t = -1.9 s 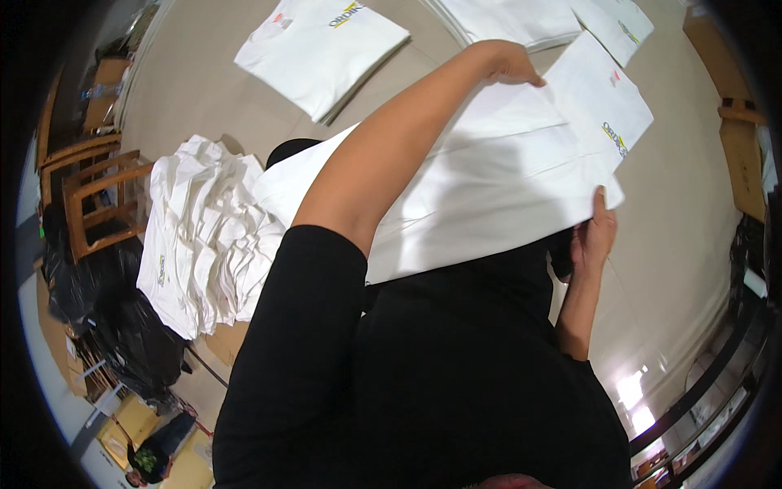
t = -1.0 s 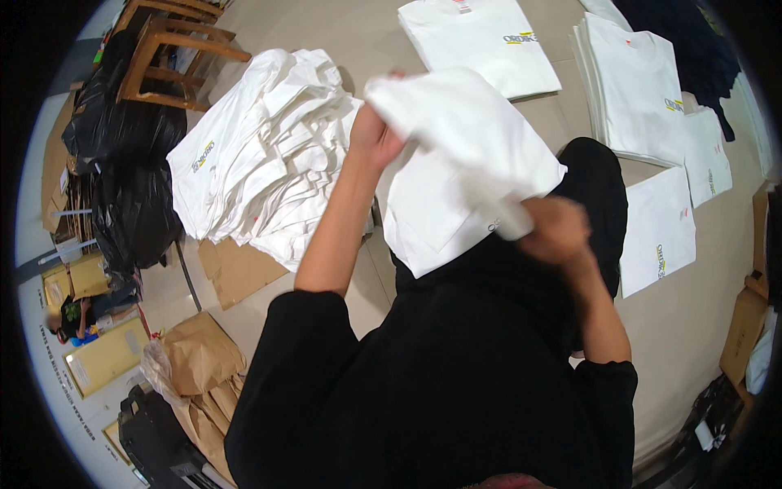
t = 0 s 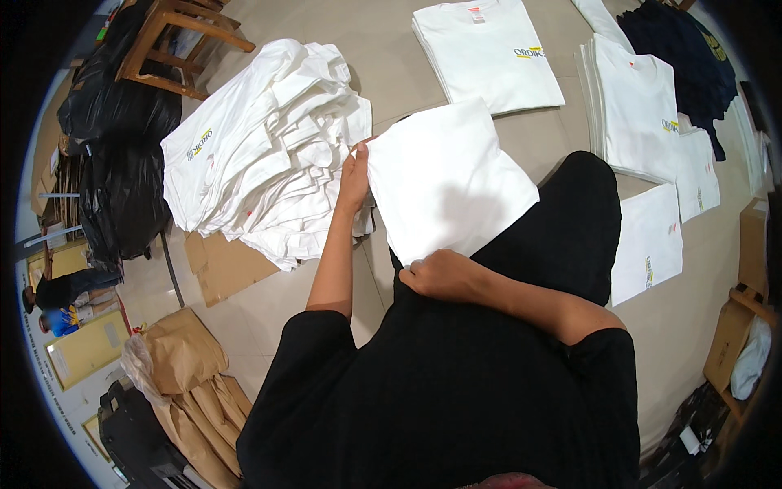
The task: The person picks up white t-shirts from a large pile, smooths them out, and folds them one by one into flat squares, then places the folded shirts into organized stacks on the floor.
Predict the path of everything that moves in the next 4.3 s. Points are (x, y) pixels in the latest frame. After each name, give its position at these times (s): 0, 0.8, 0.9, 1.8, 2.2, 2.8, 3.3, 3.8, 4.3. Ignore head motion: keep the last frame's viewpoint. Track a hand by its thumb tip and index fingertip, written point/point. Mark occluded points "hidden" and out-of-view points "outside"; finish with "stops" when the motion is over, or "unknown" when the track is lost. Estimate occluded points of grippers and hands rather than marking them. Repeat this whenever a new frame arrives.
white t-shirt with logo: (450, 181) (480, 141) (524, 123) (556, 223) (564, 226) (572, 232) (566, 233) (554, 245) (559, 244)
left hand: (364, 143)/(378, 146) (367, 113)/(375, 93) (379, 98)/(380, 83) (526, 150)/(517, 152) (507, 195)/(504, 200) (499, 208)/(505, 219) (503, 223)/(492, 230) (489, 252)/(475, 253) (496, 251)/(493, 223)
right hand: (421, 281)/(423, 278) (565, 178)/(574, 165) (618, 176)/(632, 167) (630, 215)/(629, 216) (610, 262)/(595, 269) (620, 275)/(608, 289) (598, 288)/(593, 304) (580, 314)/(572, 325) (589, 310)/(598, 307)

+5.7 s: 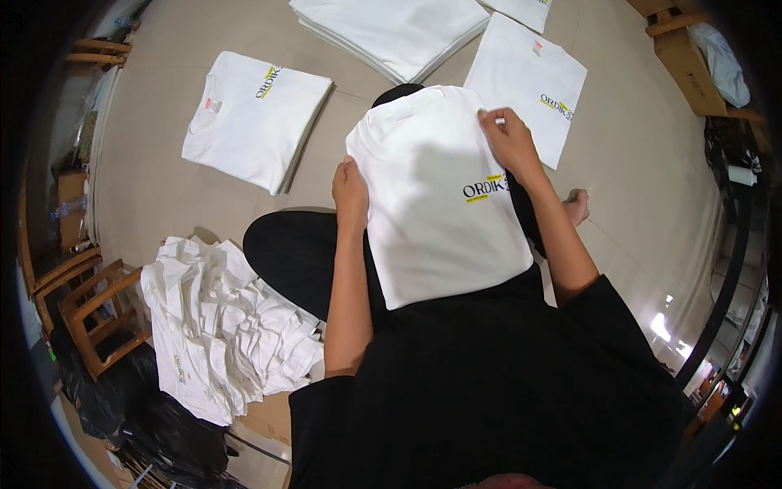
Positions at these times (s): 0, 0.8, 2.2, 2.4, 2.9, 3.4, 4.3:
white t-shirt with logo: (437, 198) (443, 200) (436, 197) (437, 198) (434, 202) (434, 199) (431, 183)
left hand: (350, 156)/(361, 169) (359, 210)/(366, 225) (402, 150)/(376, 128) (409, 144)/(389, 118) (391, 142)/(385, 117) (400, 133)/(406, 115) (409, 130)/(410, 117)
right hand: (480, 115)/(492, 123) (527, 244)/(533, 252) (421, 124)/(426, 103) (412, 131)/(415, 121) (405, 129)/(424, 123) (408, 113)/(416, 107) outside

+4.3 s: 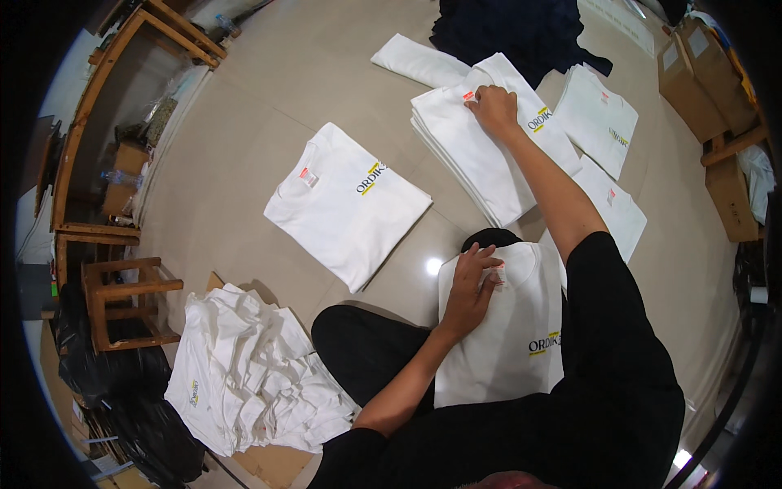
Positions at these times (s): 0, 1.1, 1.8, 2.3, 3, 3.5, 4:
white t-shirt with logo: (501, 328) (496, 325) (500, 331) (507, 340) (496, 99) (500, 132) (505, 132)
left hand: (495, 276)/(498, 264) (433, 285)/(437, 292) (433, 318)/(432, 334) (442, 335)/(444, 330) (440, 122)/(426, 115) (489, 181)/(484, 194) (489, 154)/(456, 115)
right hand: (471, 101)/(481, 101) (509, 143)/(523, 130) (562, 335)/(560, 347) (566, 351)/(560, 348) (563, 86)/(554, 86) (558, 144)/(558, 141) (543, 145)/(564, 123)

